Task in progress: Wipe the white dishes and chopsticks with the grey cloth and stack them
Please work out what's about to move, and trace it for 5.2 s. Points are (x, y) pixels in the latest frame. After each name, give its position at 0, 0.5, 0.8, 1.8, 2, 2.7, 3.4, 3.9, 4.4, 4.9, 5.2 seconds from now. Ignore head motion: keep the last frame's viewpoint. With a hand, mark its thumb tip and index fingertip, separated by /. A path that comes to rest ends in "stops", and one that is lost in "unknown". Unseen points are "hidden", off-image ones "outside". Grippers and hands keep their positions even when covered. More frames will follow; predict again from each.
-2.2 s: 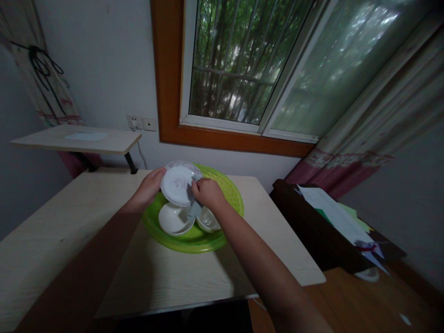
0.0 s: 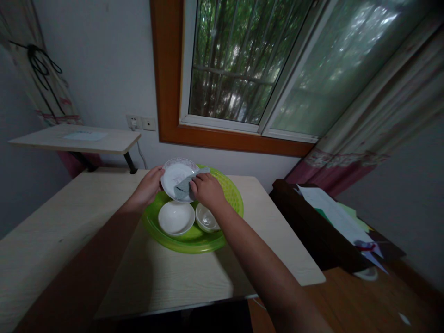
white plate with floral rim: (180, 179) (180, 179) (181, 179) (182, 183) (184, 185) (184, 185) (184, 184) (183, 182) (186, 183) (186, 187) (186, 189)
grey cloth: (187, 186) (177, 190) (174, 188) (176, 192) (173, 188) (174, 187) (174, 186) (176, 185) (174, 185) (179, 177) (188, 175)
left hand: (166, 171)/(168, 167) (165, 171)/(167, 168) (165, 171)/(166, 168) (168, 173)/(169, 170) (169, 173)/(170, 171) (169, 174)/(171, 172) (169, 174)/(170, 172) (168, 173)/(169, 171) (169, 173)/(170, 172) (172, 175)/(174, 173) (175, 175)/(175, 174)
right hand: (191, 183)/(193, 182) (185, 188)/(191, 194) (184, 187)/(183, 195) (184, 193)/(179, 199) (182, 198)/(173, 198) (182, 195)/(181, 199) (189, 195)/(178, 197) (192, 193)/(183, 196) (186, 199)/(174, 199) (178, 199)/(169, 189) (183, 188)/(182, 177)

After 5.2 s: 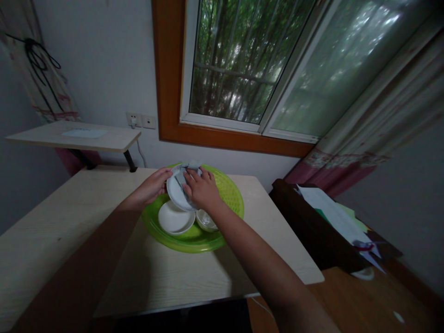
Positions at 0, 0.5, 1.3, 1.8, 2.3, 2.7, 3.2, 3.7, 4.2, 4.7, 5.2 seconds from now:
white plate with floral rim: (186, 188) (182, 180) (186, 189) (181, 179) (184, 181) (186, 186) (186, 188) (184, 187) (181, 179) (185, 184) (186, 188)
grey cloth: (188, 174) (192, 185) (181, 176) (185, 187) (167, 188) (165, 181) (178, 176) (192, 171) (194, 193) (177, 193) (182, 185)
left hand: (175, 174)/(176, 173) (168, 170)/(169, 167) (174, 174)/(177, 172) (167, 170)/(167, 167) (169, 171)/(168, 169) (170, 174)/(171, 171) (174, 174)/(176, 172) (172, 173)/(172, 172) (166, 169)/(165, 167) (171, 171)/(171, 170) (174, 173)/(174, 172)
right hand: (183, 186)/(182, 175) (189, 183)/(196, 189) (179, 189)/(176, 178) (189, 183)/(196, 188) (180, 195)/(172, 197) (176, 198)/(167, 188) (178, 192)/(175, 182) (192, 180)/(195, 177) (191, 185)/(194, 191) (179, 196)/(170, 193) (183, 183)/(183, 171)

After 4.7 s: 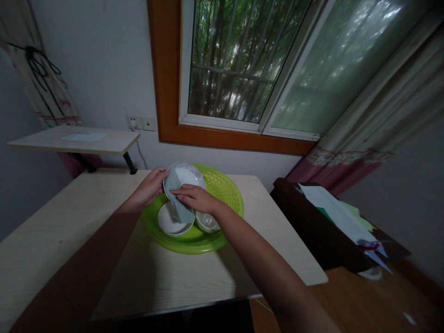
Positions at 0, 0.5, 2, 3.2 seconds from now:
grey cloth: (176, 194) (181, 186) (164, 190) (176, 190)
right hand: (178, 197)/(170, 194) (182, 184)/(182, 172) (175, 196)/(170, 185) (187, 190)/(190, 197)

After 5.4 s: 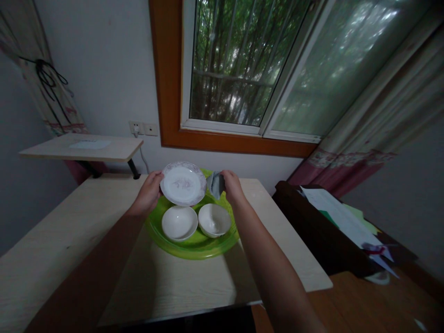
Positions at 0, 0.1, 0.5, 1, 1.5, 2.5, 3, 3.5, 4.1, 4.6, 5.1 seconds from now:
white plate with floral rim: (183, 183) (184, 184) (185, 186) (186, 186) (187, 187) (194, 184) (201, 182) (193, 189) (190, 189) stops
grey cloth: hidden (215, 184) (201, 187) (200, 186) (199, 185) (198, 181) (204, 181) (207, 185) (208, 190) (192, 192) (193, 195)
left hand: (165, 175)/(165, 173) (166, 175)/(166, 173) (168, 176)/(169, 175) (168, 176)/(168, 172) (176, 183)/(177, 175) (181, 176)/(186, 171) (180, 176)/(183, 183) (183, 183)/(185, 175) (177, 185)/(179, 176) stops

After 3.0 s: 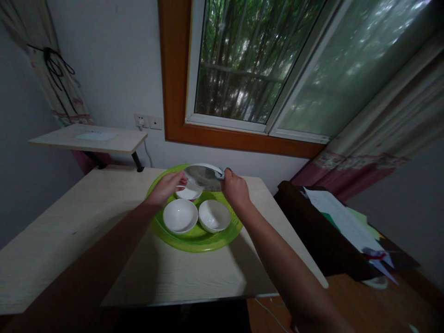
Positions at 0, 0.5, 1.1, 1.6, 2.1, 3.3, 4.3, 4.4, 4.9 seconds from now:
white plate with floral rim: (203, 178) (195, 184) (192, 184) (192, 184) (191, 184) (194, 185) (194, 188) (194, 188) (190, 185)
grey cloth: (206, 177) (209, 181) (209, 186) (194, 187) (195, 191) (211, 177) (200, 174) (189, 173) (212, 185)
left hand: (183, 171)/(185, 178) (185, 178)/(187, 170) (179, 180)/(182, 170) (180, 181)/(184, 171) (179, 180)/(181, 172) (181, 184)/(178, 178) (184, 187)/(180, 180) (183, 187)/(179, 180) (176, 181)/(176, 175)
right hand: (224, 179)/(224, 177) (212, 189)/(208, 185) (217, 185)/(216, 176) (194, 192)/(190, 189) (199, 200)/(191, 191) (216, 167)/(218, 165) (198, 180)/(189, 170) (193, 184)/(181, 175) (215, 182)/(211, 175)

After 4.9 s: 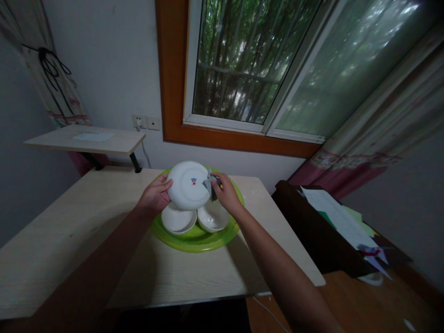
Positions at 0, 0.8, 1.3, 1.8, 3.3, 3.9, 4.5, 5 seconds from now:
white plate with floral rim: (189, 185) (185, 181) (188, 185) (189, 184) (180, 176) (172, 174) (174, 170) (170, 168)
grey cloth: (211, 185) (202, 185) (194, 176) (194, 183) (209, 194) stops
left hand: (175, 182)/(175, 175) (169, 179)/(170, 173) (176, 183)/(175, 176) (175, 182)/(174, 176) (167, 176)/(163, 173) (161, 174)/(155, 172) (163, 174)/(156, 169) (159, 174)/(153, 168)
right hand: (213, 182)/(210, 175) (206, 195)/(199, 191) (196, 187)/(186, 181) (197, 200)/(184, 197) (216, 196)/(215, 197) (217, 205)/(215, 201) (211, 199)/(209, 201) (196, 199)/(195, 197)

